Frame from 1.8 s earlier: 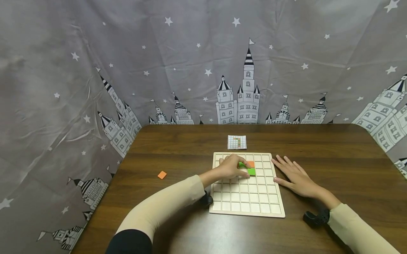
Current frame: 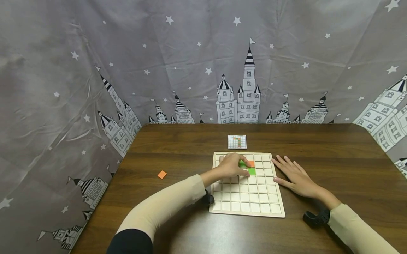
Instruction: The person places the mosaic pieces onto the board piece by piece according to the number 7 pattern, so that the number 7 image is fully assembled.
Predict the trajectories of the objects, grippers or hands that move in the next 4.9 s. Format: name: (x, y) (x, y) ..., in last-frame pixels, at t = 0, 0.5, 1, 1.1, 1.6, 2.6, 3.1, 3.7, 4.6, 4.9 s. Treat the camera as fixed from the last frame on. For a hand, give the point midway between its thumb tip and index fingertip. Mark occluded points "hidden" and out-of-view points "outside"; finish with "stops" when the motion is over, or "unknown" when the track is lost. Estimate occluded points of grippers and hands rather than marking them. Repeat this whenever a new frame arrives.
orange square mosaic tile: (183, 185) (183, 185) (183, 185) (183, 185) (183, 185) (183, 185) (183, 185) (185, 180) (198, 169) (205, 166)
left hand: (242, 170) (232, 165) (211, 166) (207, 167) (185, 173) (175, 183) (176, 184) (177, 179) (189, 170) (195, 168)

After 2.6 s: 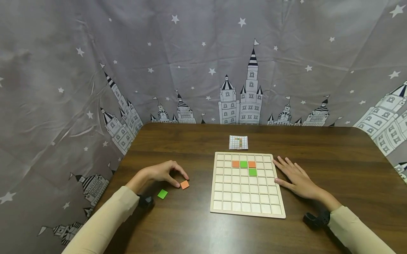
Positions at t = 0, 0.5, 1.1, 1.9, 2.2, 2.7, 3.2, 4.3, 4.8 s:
orange square mosaic tile: (184, 185) (185, 184) (187, 179) (200, 168) (206, 166) (217, 167) (232, 170) (251, 178) (254, 179)
left hand: (177, 182) (177, 183) (178, 178) (191, 169) (197, 167) (209, 167) (223, 171) (242, 178) (245, 179)

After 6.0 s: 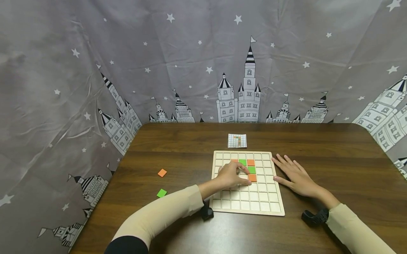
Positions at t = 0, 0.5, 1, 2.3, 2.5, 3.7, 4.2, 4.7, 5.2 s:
left hand: (243, 178) (242, 178) (241, 174) (185, 176) (177, 177) (155, 191) stops

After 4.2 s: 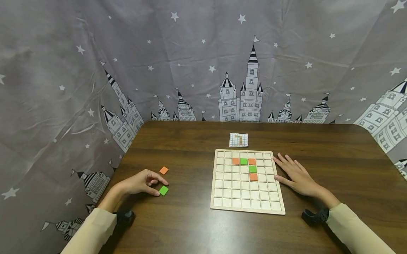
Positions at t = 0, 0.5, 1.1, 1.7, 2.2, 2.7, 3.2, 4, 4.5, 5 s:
green square mosaic tile: (163, 190) (163, 190) (163, 190) (165, 191) (176, 182) (189, 179) (206, 177) (226, 179) (242, 183) (253, 183)
left hand: (157, 189) (156, 190) (154, 190) (156, 190) (166, 183) (180, 180) (196, 179) (217, 179) (233, 183) (243, 184)

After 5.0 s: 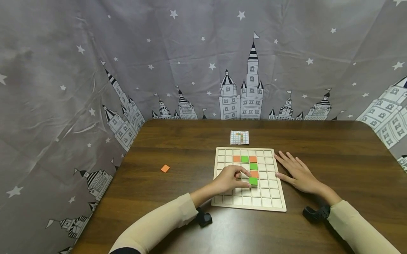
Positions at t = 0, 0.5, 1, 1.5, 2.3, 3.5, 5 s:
left hand: (243, 182) (246, 182) (246, 183) (245, 182) (246, 182) (196, 159) (157, 166)

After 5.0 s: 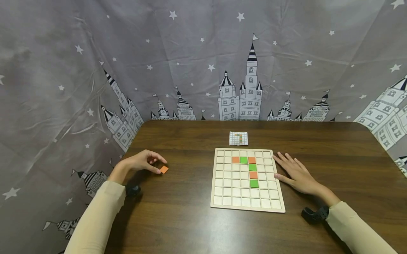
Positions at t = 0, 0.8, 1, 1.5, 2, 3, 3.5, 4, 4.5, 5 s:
orange square mosaic tile: (164, 169) (164, 170) (165, 169) (164, 166) (169, 165) (189, 167) (202, 170) (214, 177) (225, 181) (237, 186)
left hand: (156, 167) (156, 169) (156, 169) (157, 166) (161, 166) (181, 168) (193, 172) (206, 178) (217, 181) (228, 186)

